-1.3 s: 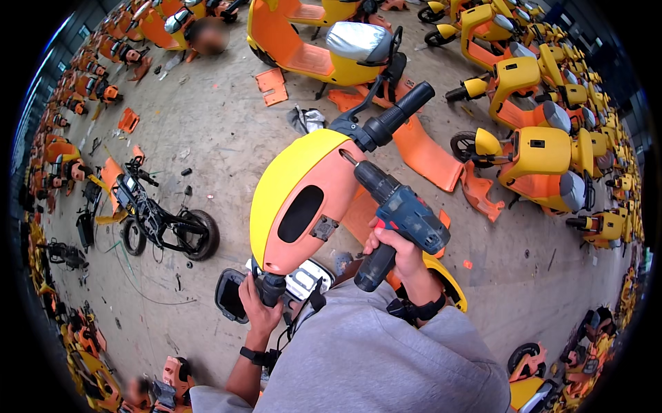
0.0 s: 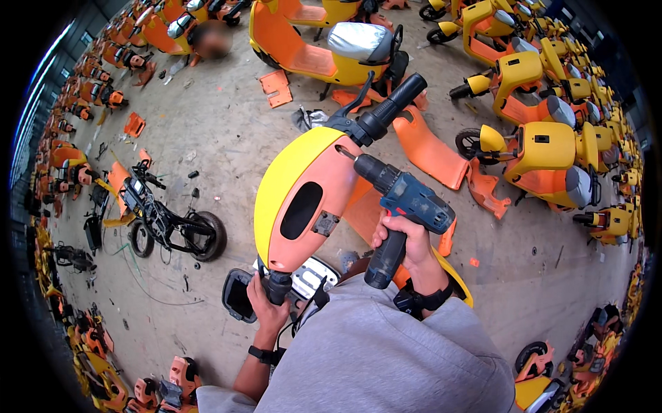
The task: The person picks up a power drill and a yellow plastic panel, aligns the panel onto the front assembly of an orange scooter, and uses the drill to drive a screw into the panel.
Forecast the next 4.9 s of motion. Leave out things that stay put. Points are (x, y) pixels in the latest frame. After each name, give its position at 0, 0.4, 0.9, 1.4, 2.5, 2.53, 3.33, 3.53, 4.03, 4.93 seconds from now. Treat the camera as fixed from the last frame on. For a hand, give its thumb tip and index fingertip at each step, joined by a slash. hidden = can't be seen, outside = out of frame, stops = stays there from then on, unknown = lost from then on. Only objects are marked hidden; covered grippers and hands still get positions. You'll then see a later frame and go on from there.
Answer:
blue and black cordless drill: (408, 202) (409, 203) (407, 202) (417, 204) (340, 295) (339, 295) (343, 293) stops
left hand: (282, 298)/(257, 273) (282, 298)/(257, 273) (280, 296)/(256, 272) (283, 296)/(258, 271) (297, 276)/(264, 237) stops
right hand: (388, 216)/(384, 213) (389, 218)/(385, 215) (392, 224)/(377, 199) (403, 229)/(388, 213) (321, 309)/(318, 299) (322, 309)/(318, 298) (324, 308)/(319, 296) (327, 307)/(323, 298) (326, 308)/(325, 301) (330, 308)/(331, 301)

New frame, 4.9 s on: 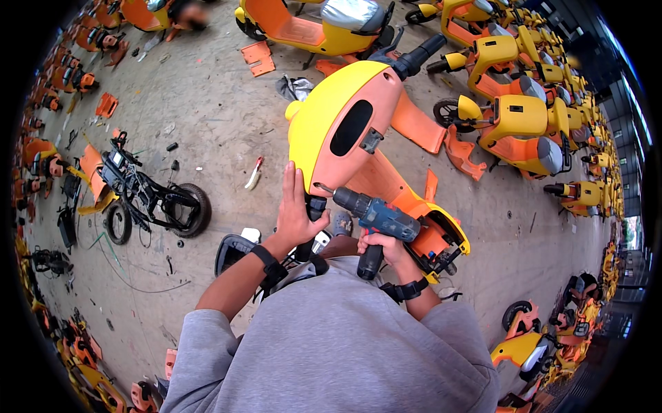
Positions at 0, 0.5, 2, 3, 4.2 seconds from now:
blue and black cordless drill: (382, 219) (384, 219) hidden (417, 342) hidden
left hand: (324, 210)/(297, 168) (326, 210)/(298, 167) (275, 208)/(277, 212) (315, 318)/(309, 322) (365, 363)/(366, 360)
right hand: (366, 238)/(364, 233) (370, 237)/(361, 227) (287, 386)/(284, 390) (412, 350)/(415, 350) (399, 325)/(404, 324)

